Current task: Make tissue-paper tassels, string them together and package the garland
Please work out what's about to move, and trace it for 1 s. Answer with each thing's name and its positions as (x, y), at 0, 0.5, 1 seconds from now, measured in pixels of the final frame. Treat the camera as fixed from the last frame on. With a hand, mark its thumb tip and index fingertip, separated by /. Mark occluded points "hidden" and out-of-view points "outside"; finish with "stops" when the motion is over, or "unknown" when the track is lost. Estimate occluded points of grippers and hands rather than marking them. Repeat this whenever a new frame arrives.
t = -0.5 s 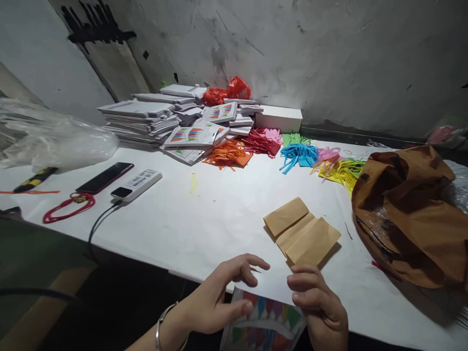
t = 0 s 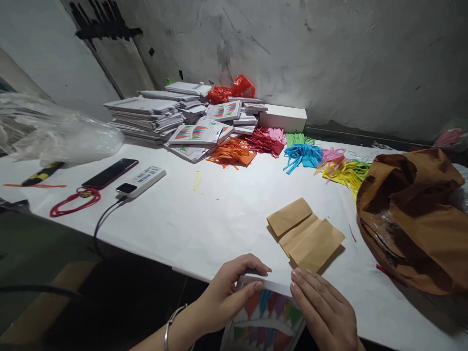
left hand: (262, 286)/(267, 276) (257, 279)/(264, 278) (275, 307)/(265, 260)
right hand: (311, 311)/(291, 291) (303, 288)/(289, 277) (284, 301)/(259, 286)

